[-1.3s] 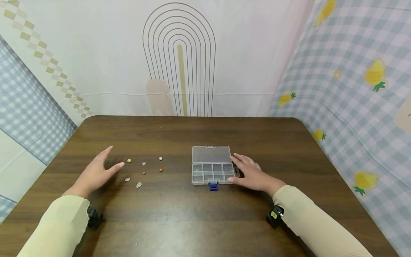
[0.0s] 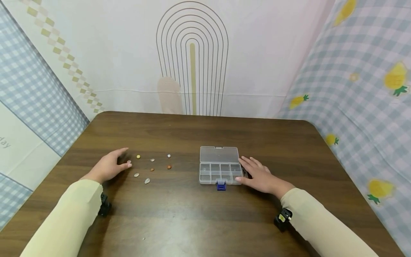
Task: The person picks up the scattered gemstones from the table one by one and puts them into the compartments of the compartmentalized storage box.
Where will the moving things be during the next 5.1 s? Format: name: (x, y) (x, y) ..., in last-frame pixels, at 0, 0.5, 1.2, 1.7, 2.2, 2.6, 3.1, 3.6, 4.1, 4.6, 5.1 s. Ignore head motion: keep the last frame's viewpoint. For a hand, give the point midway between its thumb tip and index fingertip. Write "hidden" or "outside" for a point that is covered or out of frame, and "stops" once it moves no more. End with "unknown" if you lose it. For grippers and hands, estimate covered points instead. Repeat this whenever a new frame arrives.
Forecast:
clear oval gemstone: (129, 161) (129, 161) (129, 161) (129, 161) (129, 162) (129, 161) (127, 158) (134, 146) (147, 145) (162, 145) (176, 148)
left hand: (132, 156) (132, 156) (133, 159) (134, 161) (134, 163) (133, 163) (132, 158) (137, 145) (150, 144) (165, 145) (180, 148)

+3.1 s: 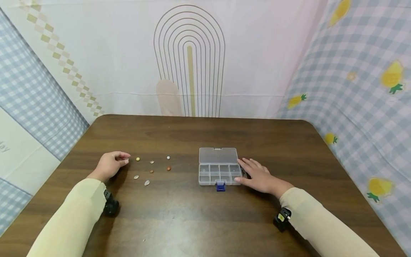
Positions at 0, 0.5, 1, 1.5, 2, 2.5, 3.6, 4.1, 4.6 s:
clear oval gemstone: (127, 160) (133, 148) (146, 147) (161, 147) (175, 149) (188, 154) (200, 164) (203, 167) (204, 171)
left hand: (131, 160) (137, 147) (149, 146) (164, 146) (179, 149) (191, 154) (203, 164) (205, 166) (198, 157)

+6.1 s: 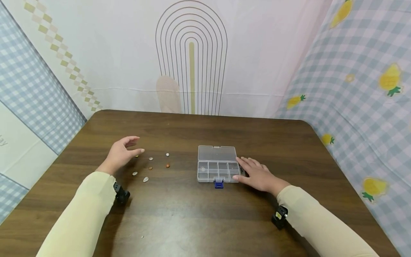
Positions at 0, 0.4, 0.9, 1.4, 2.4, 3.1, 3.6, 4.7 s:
left hand: (143, 144) (141, 147) (141, 151) (140, 153) (141, 154) (141, 155) (141, 156) (146, 141)

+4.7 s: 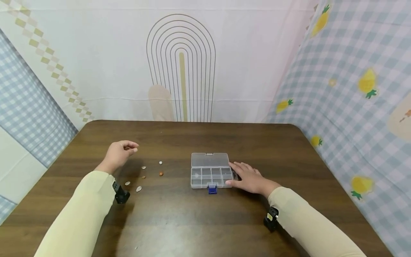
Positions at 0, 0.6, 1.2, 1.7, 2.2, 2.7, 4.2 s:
left hand: (139, 148) (159, 147) (186, 154) (201, 161) (209, 167) (210, 170) (177, 150)

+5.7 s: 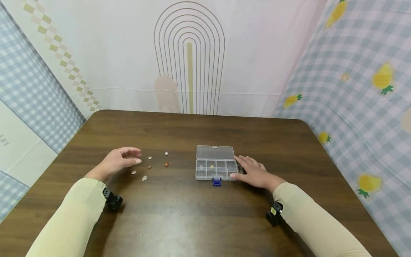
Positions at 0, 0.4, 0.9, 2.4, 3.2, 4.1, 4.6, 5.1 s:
pale translucent oval gemstone: (134, 172) (134, 172) (134, 172) (136, 166) (147, 152) (168, 147) (183, 147) (196, 149)
left hand: (143, 156) (139, 163) (139, 170) (140, 165) (149, 149) (172, 145) (187, 146) (201, 147)

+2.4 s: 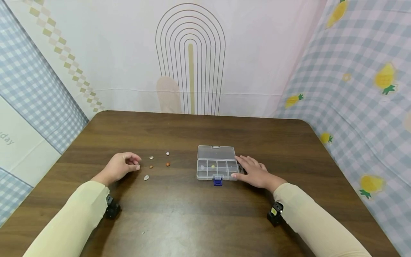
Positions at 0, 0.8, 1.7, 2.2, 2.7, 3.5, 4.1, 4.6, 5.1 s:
pale translucent oval gemstone: (138, 166) (148, 152) (169, 147) (184, 147) (197, 148) (214, 153) (219, 158) (221, 160) (221, 161)
left hand: (142, 164) (151, 149) (173, 145) (188, 145) (202, 147) (217, 151) (224, 155) (226, 158) (226, 161)

